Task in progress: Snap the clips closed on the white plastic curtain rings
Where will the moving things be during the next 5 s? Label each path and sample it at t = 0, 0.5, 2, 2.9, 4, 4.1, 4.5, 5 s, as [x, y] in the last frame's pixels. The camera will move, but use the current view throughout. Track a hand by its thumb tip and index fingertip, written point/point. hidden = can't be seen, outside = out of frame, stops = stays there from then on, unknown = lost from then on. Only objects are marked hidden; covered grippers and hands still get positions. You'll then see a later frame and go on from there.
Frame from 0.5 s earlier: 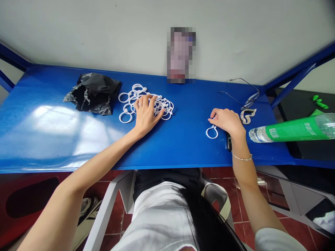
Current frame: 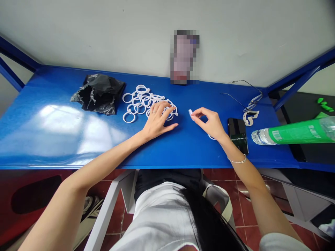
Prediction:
white plastic curtain ring: [191, 113] [177, 122] [176, 125] [176, 126] [168, 113] [168, 113] hidden hidden
white plastic curtain ring: [213, 135] [213, 135] [213, 135] [213, 135] [213, 133] [209, 130] [195, 121] [181, 124]
left hand: [178, 124]/[176, 108] [180, 129]/[180, 116] [181, 132]/[178, 121] [181, 132]/[179, 122] [173, 117]/[172, 106] [172, 116]/[170, 105] [177, 122]/[178, 111] [179, 129]/[179, 124]
right hand: [193, 117]/[192, 117] [185, 120]/[185, 120] [183, 125]/[184, 126] [184, 124]/[186, 130] [209, 130]/[213, 128] [209, 127]/[213, 128] [198, 119]/[200, 120] [186, 121]/[187, 122]

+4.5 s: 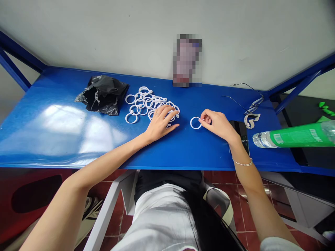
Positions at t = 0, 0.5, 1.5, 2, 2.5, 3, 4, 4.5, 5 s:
white plastic curtain ring: [196, 123] [183, 125] [180, 124] [179, 126] [179, 126] [179, 127] [178, 125] [190, 115] [191, 116]
pile of white curtain rings: [151, 105] [151, 105] [151, 105] [151, 105] [151, 105] [151, 105] [151, 105] [156, 109] [158, 109]
left hand: [178, 124]/[180, 112] [181, 131]/[181, 126] [182, 133]/[181, 115] [183, 136]/[181, 121] [183, 135]/[181, 122] [183, 136]/[180, 124] [183, 133]/[180, 120] [158, 101]/[156, 89] [158, 104]/[153, 93]
right hand: [199, 121]/[202, 122] [187, 123]/[188, 123] [187, 126]/[187, 125] [186, 128]/[186, 127] [185, 128]/[186, 127] [186, 127]/[188, 130] [185, 125]/[186, 127] [196, 113]/[197, 116] [195, 116]/[194, 114]

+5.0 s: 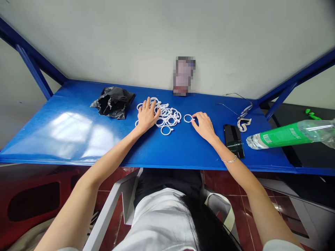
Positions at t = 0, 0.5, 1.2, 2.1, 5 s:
pile of white curtain rings: [160, 114] [169, 119] [177, 116] [191, 119] [212, 120]
left hand: [160, 110]/[156, 101] [174, 115]/[169, 105] [165, 122]/[165, 110] [184, 123]/[185, 112] unknown
right hand: [192, 120]/[192, 118] [172, 135]/[170, 120] [175, 132]/[171, 120] [185, 124]/[181, 110] unknown

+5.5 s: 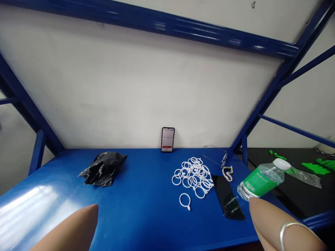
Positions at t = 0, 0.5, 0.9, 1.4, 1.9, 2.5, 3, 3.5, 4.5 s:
white plastic curtain ring: [176, 180] [176, 180] [176, 175] [172, 169] [171, 170] [172, 168] [158, 160] [152, 159] [152, 157]

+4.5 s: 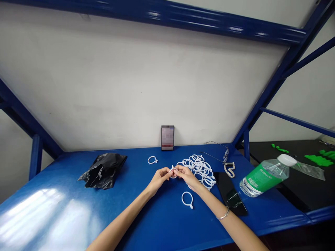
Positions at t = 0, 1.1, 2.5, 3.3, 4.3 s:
white plastic curtain ring: [173, 172] [171, 173] [152, 160] stops
white plastic curtain ring: [187, 199] [187, 199] [177, 179] [172, 177] [172, 176]
left hand: [173, 171]/[173, 176] [168, 168]/[165, 178] [174, 178]/[176, 178] [175, 175]/[172, 180] [170, 169]/[166, 179]
right hand: [173, 171]/[172, 172] [175, 168]/[174, 176] [177, 173]/[178, 175] [172, 177]/[175, 179] [174, 174]/[177, 179]

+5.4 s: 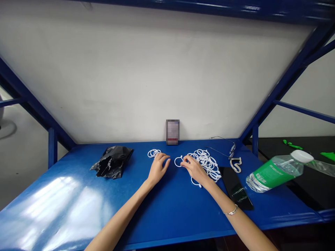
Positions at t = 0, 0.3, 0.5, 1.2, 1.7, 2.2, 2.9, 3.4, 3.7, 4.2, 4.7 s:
white plastic curtain ring: [178, 162] [177, 165] [178, 164] [181, 173] [181, 171] [153, 150] [154, 153] stops
white plastic curtain ring: hidden hidden hidden hidden hidden hidden [180, 163] [180, 170] [184, 175] [179, 165] [179, 172]
left hand: [169, 159]/[171, 158] [176, 162]/[177, 166] [176, 163]/[178, 166] [182, 169]/[171, 179] [179, 167]/[170, 177] [157, 154]/[157, 156] [173, 165]/[174, 161] [185, 178]/[182, 177] [186, 183]/[186, 178] [177, 166]/[175, 168] [180, 170]/[175, 180]
right hand: [185, 164]/[180, 167] [184, 167]/[179, 170] [181, 165]/[183, 163] [180, 166]/[186, 175] [181, 164]/[187, 175] [196, 158]/[194, 158] [182, 164]/[181, 167] [178, 167]/[178, 170] [181, 163]/[180, 166] [181, 163]/[179, 165] [177, 174]/[180, 175]

